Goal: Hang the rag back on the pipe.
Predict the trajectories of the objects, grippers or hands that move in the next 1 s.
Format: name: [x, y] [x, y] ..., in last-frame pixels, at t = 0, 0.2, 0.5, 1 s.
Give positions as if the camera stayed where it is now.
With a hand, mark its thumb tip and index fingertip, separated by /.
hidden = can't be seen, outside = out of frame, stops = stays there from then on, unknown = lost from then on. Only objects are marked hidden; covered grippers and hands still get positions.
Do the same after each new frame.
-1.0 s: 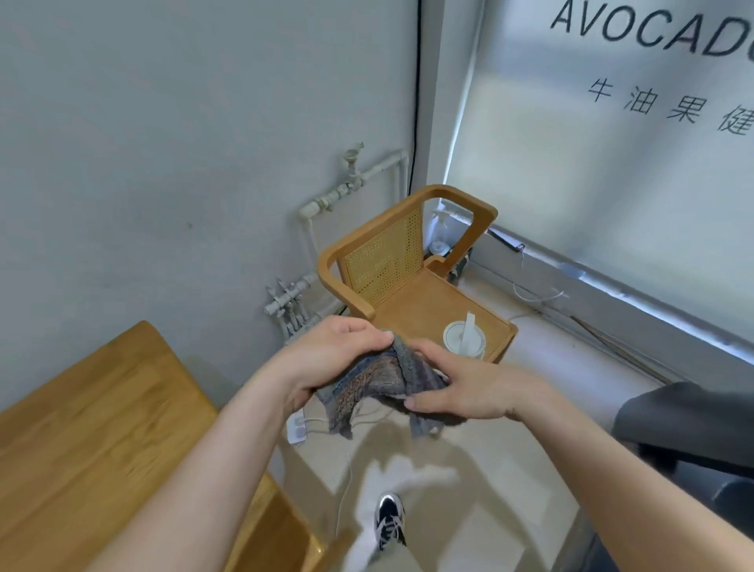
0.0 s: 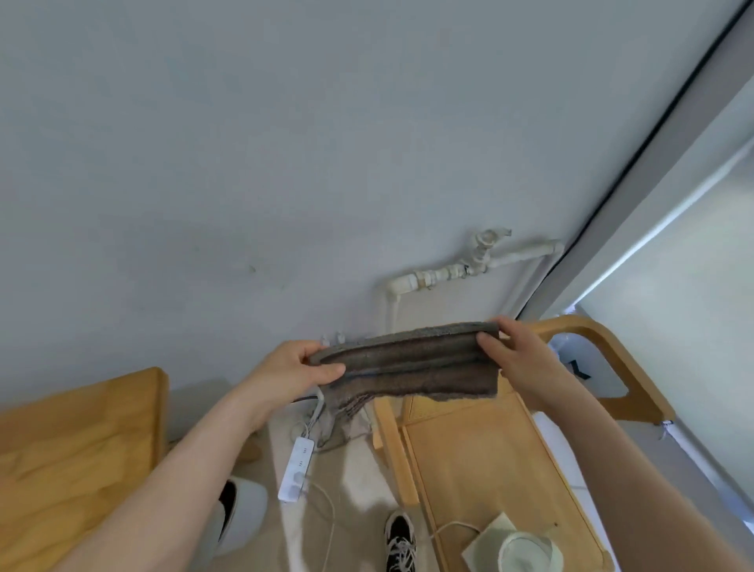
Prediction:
gray-brown striped rag: [410, 364] [428, 320] [426, 276] [415, 276]
left hand: [345, 372]/[346, 370] [375, 307]/[369, 295] [386, 287]/[393, 275] [380, 292]/[372, 280]
right hand: [476, 333]/[473, 342] [474, 278]/[484, 277] [463, 263]/[460, 254] [451, 267]/[449, 253]

